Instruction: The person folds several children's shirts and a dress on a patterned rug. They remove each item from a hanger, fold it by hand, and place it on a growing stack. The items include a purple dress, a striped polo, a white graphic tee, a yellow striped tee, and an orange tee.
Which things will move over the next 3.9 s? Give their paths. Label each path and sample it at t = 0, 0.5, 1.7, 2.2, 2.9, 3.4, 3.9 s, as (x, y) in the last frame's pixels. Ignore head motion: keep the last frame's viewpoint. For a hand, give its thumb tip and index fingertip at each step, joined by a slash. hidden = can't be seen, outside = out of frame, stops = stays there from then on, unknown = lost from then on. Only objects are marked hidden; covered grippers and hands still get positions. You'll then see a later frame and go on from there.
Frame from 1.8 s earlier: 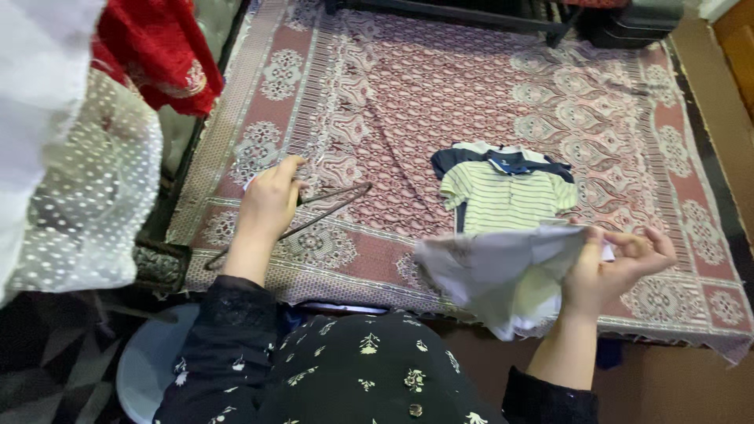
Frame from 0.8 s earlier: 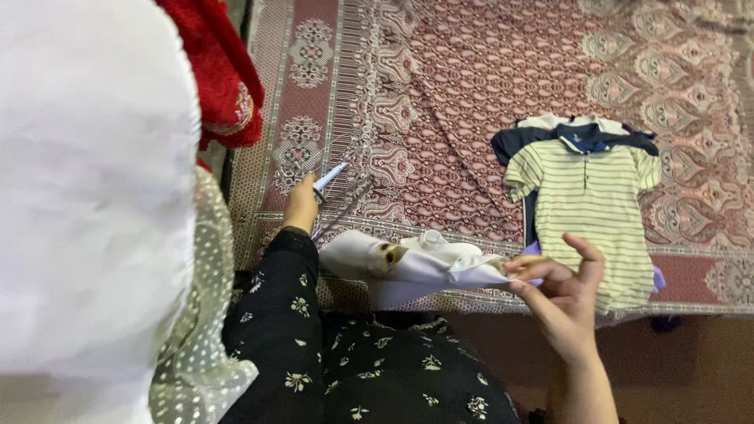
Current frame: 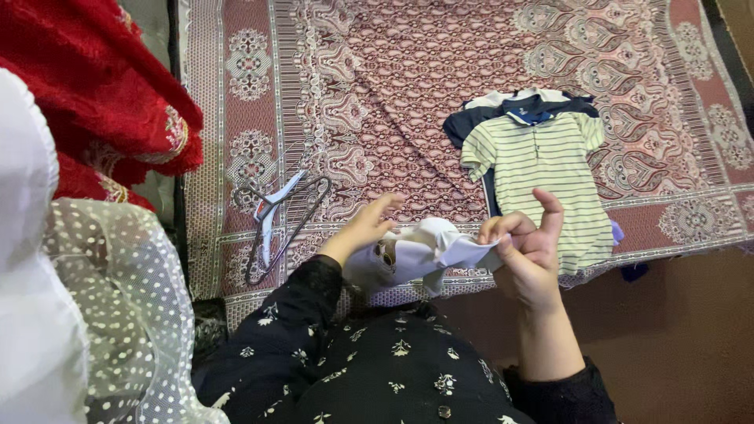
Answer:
white graphic tee: (418, 256) (532, 255) (624, 230) (690, 258) (575, 197) (539, 199) (539, 199)
left hand: (393, 226)/(400, 200) (461, 228)/(481, 200) (599, 222)/(616, 180) (651, 287)/(670, 247) (528, 148)/(530, 124) (489, 197)/(477, 170) (521, 181)/(515, 149)
right hand: (500, 239)/(536, 190) (663, 221)/(702, 179) outside outside (658, 135)/(685, 100) (570, 181)/(597, 151) (613, 183)/(655, 162)

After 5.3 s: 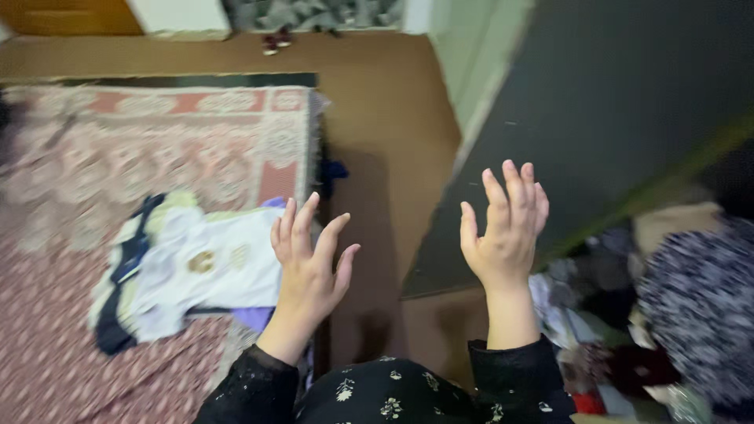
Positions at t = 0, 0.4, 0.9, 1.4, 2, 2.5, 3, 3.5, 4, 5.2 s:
left hand: (355, 249)/(345, 217) (581, 262)/(602, 222) outside outside outside unknown
right hand: (466, 206)/(489, 174) (720, 254)/outside outside outside unknown

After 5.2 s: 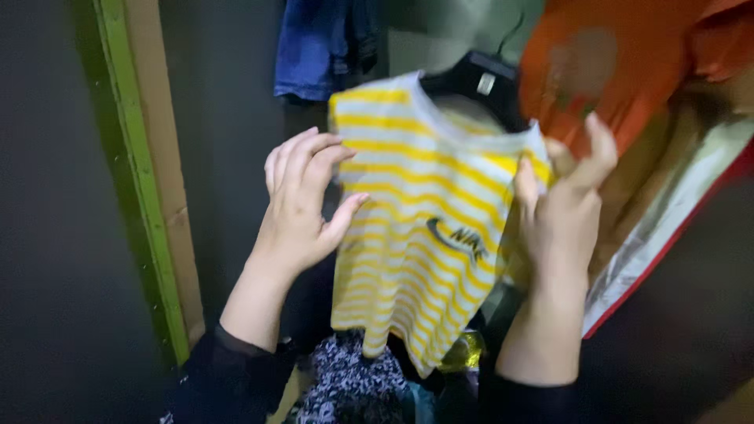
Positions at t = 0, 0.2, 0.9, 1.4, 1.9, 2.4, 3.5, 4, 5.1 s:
yellow striped tee: (422, 224) (389, 279) outside outside hidden hidden hidden hidden hidden
thick black plastic hanger: (481, 87) (437, 172) outside outside hidden hidden hidden hidden hidden
left hand: (361, 198)/(347, 153) (329, 230)/(310, 188) unknown
right hand: (527, 166)/(595, 132) (480, 227)/(535, 202) outside outside outside unknown

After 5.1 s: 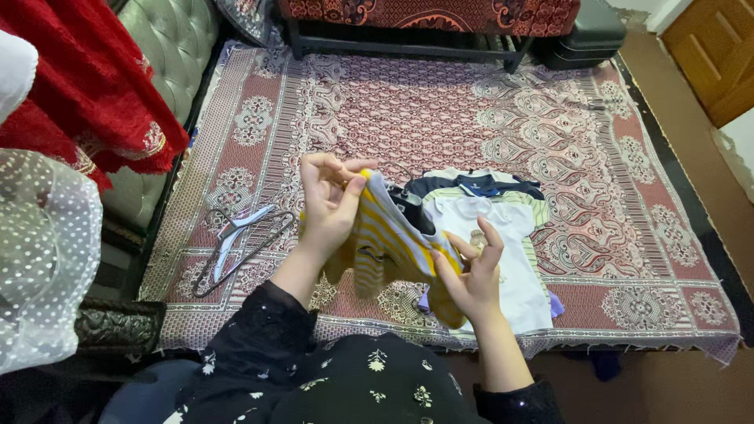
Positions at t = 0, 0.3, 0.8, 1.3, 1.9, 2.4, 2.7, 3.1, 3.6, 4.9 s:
yellow striped tee: (386, 245) (390, 248) (385, 257) (388, 254) (390, 271) (382, 240) (385, 232) (423, 249) (440, 265) (438, 264)
thick black plastic hanger: (406, 206) (404, 209) (405, 213) (408, 218) (407, 234) hidden hidden hidden hidden hidden
left hand: (361, 180)/(339, 165) (360, 184)/(342, 160) (352, 192)/(369, 150) (356, 170)/(323, 129) (393, 182)/(391, 150) (473, 265)/(496, 242) (458, 271)/(477, 245) (398, 191)/(391, 164) (423, 211)/(427, 210) (409, 204)/(402, 197)
right hand: (437, 255)/(480, 221) (437, 259)/(480, 232) (438, 261)/(478, 236) (439, 263)/(477, 234) (428, 270)/(462, 230) (441, 269)/(483, 226) (453, 268)/(516, 225) (449, 269)/(510, 225) (458, 283)/(508, 235) (464, 281)/(511, 231)

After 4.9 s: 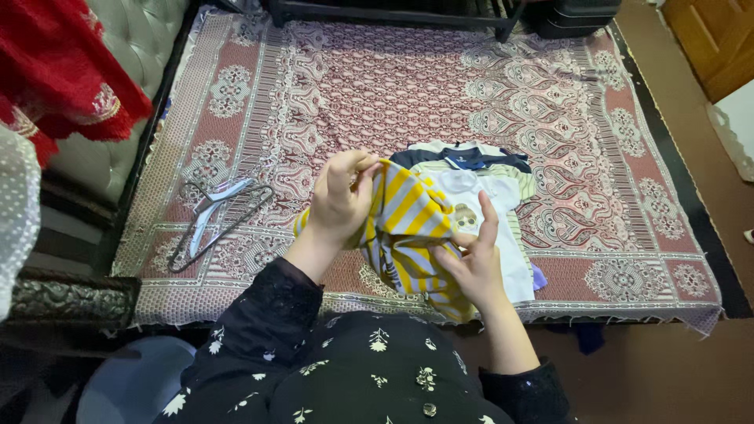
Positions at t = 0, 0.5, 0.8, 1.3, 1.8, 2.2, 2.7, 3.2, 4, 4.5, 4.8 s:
yellow striped tee: (406, 230) (346, 202) (346, 194) (359, 206) (355, 207) (354, 218) (364, 243) (365, 245) (365, 236) (374, 229) (401, 236)
thick black plastic hanger: hidden (273, 203) (278, 195) (271, 204) (264, 213) (258, 220) hidden hidden hidden (258, 222) (258, 214)
left hand: (374, 165)/(363, 155) (387, 202)/(385, 188) (395, 234)/(399, 219) (312, 158)/(296, 135) (304, 157)/(282, 128) (322, 166)/(291, 119) (348, 205)/(370, 177) (336, 215)/(371, 180) (305, 198)/(338, 166) (258, 186)/(286, 155) (249, 200)/(270, 169)
right hand: (436, 249)/(485, 196) (399, 236)/(444, 181) (404, 236)/(453, 183) (401, 236)/(457, 187) (395, 238)/(445, 188) (392, 246)/(435, 193) (389, 255)/(431, 199) (392, 262)/(429, 202) (414, 255)/(439, 206) (483, 223)/(517, 211) (519, 225)/(544, 219)

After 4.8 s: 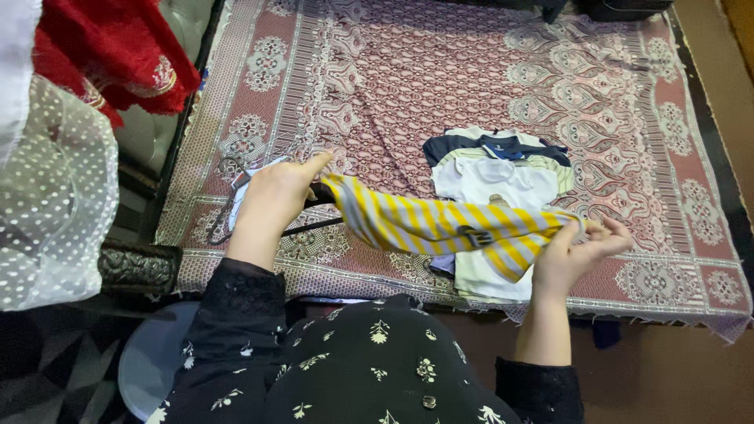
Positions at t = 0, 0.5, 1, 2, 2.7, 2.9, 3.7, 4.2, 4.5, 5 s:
yellow striped tee: (448, 227) (479, 239) (393, 211) (346, 208) (410, 200) (423, 197) (581, 275) (535, 240) (506, 228) (507, 229)
thick black plastic hanger: (313, 198) (272, 193) (258, 190) (273, 188) stops
left hand: (305, 184)/(328, 154) (250, 186)/(264, 156) (243, 177)/(248, 164) (279, 168)/(278, 149) (351, 168)/(371, 153) (369, 147)/(388, 131) (483, 251)/(527, 231) (473, 178)/(481, 165) (456, 161)/(456, 144) (462, 164)/(460, 144)
right hand: (575, 226)/(604, 222) (497, 198)/(528, 182) (432, 195)/(457, 166) (375, 192)/(382, 158) (477, 194)/(508, 167) (520, 212)/(554, 189) (722, 299)/outside (633, 199)/(651, 183) (552, 195)/(578, 169) (557, 210)/(588, 196)

